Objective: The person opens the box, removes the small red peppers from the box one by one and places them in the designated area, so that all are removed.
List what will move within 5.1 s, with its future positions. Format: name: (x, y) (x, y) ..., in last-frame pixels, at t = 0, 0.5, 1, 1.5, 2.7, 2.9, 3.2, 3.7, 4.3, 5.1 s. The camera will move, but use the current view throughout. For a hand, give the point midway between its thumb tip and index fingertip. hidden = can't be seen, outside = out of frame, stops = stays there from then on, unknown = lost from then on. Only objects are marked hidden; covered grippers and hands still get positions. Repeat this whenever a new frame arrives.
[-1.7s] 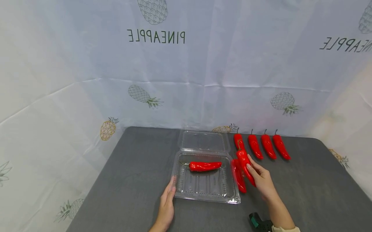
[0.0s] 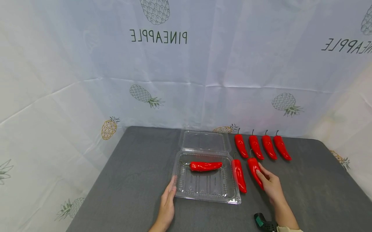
right hand: (260, 168) (259, 169) (259, 170) (260, 170) (260, 170) (261, 169) (256, 165) (242, 153) (219, 162) (207, 170)

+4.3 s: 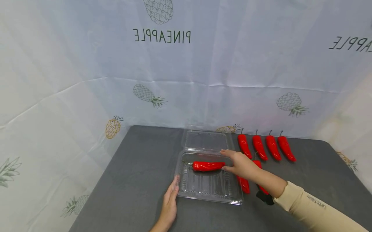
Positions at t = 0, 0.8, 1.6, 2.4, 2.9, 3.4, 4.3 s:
right hand: (222, 162) (210, 170) (208, 173) (205, 175) (204, 174) (199, 173) (202, 164)

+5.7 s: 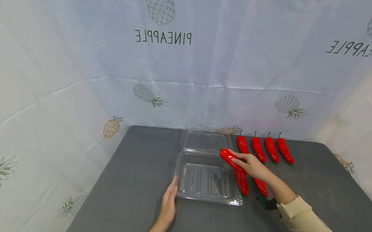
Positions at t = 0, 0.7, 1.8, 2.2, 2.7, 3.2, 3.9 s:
red pepper: (233, 161) (242, 163) (266, 169) (274, 172) (278, 174) (275, 178) (274, 178)
right hand: (231, 157) (241, 159) (269, 162) (279, 167) (284, 170) (280, 172) (279, 173)

